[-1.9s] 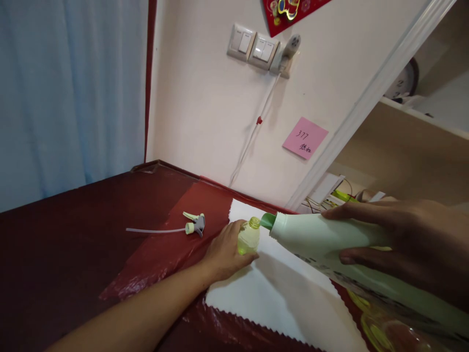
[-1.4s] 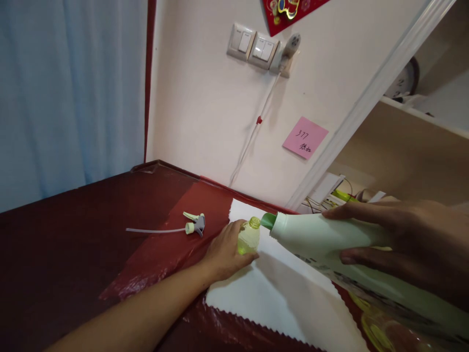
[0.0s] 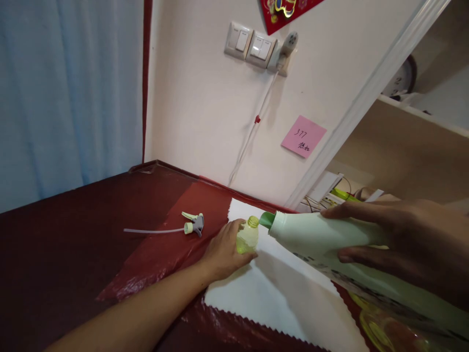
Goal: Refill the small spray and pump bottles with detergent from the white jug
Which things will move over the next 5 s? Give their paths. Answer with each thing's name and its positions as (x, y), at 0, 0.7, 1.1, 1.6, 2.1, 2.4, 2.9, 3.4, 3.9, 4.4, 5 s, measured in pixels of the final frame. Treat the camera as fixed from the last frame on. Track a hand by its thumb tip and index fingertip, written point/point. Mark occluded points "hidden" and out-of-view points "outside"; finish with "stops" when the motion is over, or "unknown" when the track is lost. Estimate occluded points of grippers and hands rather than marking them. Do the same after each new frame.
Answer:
white detergent jug: (363, 266) (364, 263) (363, 262) (356, 273) (325, 232) (293, 218) stops
small yellow spray bottle: (247, 237) (247, 237) (248, 237) (247, 236) (245, 235) (243, 234) (241, 235) (244, 234) (264, 266) (261, 267) (260, 267)
left hand: (254, 254)/(246, 223) (254, 254)/(246, 225) (254, 254)/(246, 225) (254, 254)/(246, 224) (252, 248)/(243, 220) (251, 245)/(240, 218) (251, 241)/(239, 216) (257, 238)/(244, 216) (280, 280)/(266, 241) (232, 228)/(227, 210) (191, 231)/(193, 225)
right hand: (344, 238)/(322, 218) (349, 223)/(340, 201) (335, 246)/(319, 215) (339, 252)/(326, 216) (341, 216)/(353, 201) (317, 215)/(327, 207) (324, 223)/(332, 211) (278, 266)/(279, 247) (253, 292)/(269, 240) (255, 294)/(265, 243) (254, 294)/(264, 244)

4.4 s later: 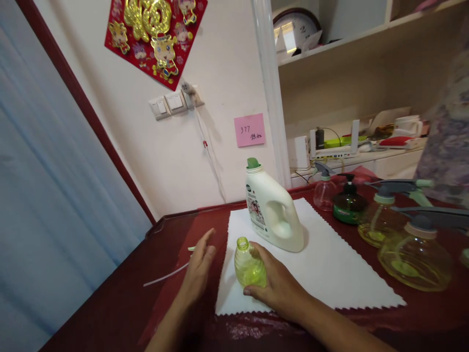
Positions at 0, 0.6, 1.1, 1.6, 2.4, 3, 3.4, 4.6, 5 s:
grey and pale green trigger spray head with tube: (191, 251) (197, 254) (161, 207) (182, 194) (237, 225) (237, 225) (236, 227) (233, 230) (233, 230)
left hand: (213, 246)/(212, 231) (198, 261)/(200, 256) (167, 217)/(169, 209) (186, 203)/(190, 197) (245, 236)/(240, 229) (246, 237)/(241, 232) (245, 240)/(241, 233) (242, 244)/(239, 236) (242, 244)/(240, 237)

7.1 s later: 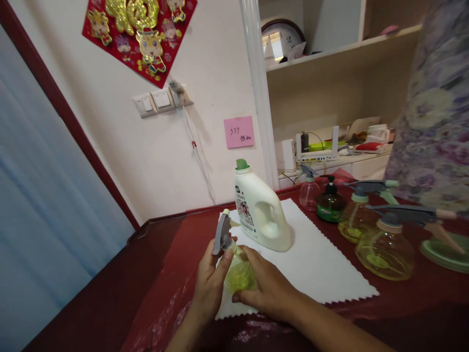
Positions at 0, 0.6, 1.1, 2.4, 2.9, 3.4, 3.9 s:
grey and pale green trigger spray head with tube: (224, 232) (225, 232) (235, 231) (233, 233) (233, 233) (233, 233) (239, 233)
left hand: (230, 247)/(230, 237) (232, 247)/(230, 231) (239, 253)/(234, 236) (237, 246)/(232, 236) (236, 246)/(232, 234) (233, 246)/(234, 237) (246, 257)/(243, 237)
right hand: (235, 301)/(234, 249) (233, 230)/(218, 211) (231, 235)/(236, 227) (232, 236)/(236, 236) (232, 236)/(236, 236) (233, 236)/(237, 236) (237, 243)/(236, 210)

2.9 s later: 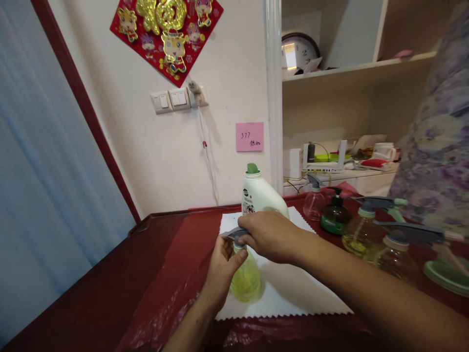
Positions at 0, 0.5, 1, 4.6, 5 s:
small yellow spray bottle: (245, 278) (245, 277) (247, 277) (321, 229) (321, 229)
grey and pale green trigger spray head with tube: (237, 235) (237, 235) (243, 235) (328, 200) (328, 200)
left hand: (245, 247)/(240, 235) (244, 247)/(243, 238) (255, 259)/(251, 239) (266, 281)/(269, 268) (270, 281)/(271, 270)
right hand: (242, 237)/(246, 237) (243, 237)/(247, 237) (248, 245)/(248, 212) (313, 245)/(331, 231) (302, 251)/(304, 234)

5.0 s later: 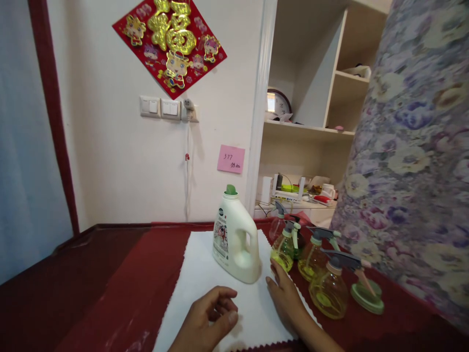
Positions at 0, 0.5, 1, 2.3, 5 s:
left hand: (237, 310)/(237, 298) (240, 313)/(237, 300) (239, 314)/(238, 304) (197, 282)/(215, 273) unknown
right hand: (267, 277)/(269, 259) (266, 271)/(270, 255) (265, 275)/(267, 260) (171, 292)/(172, 308) unknown

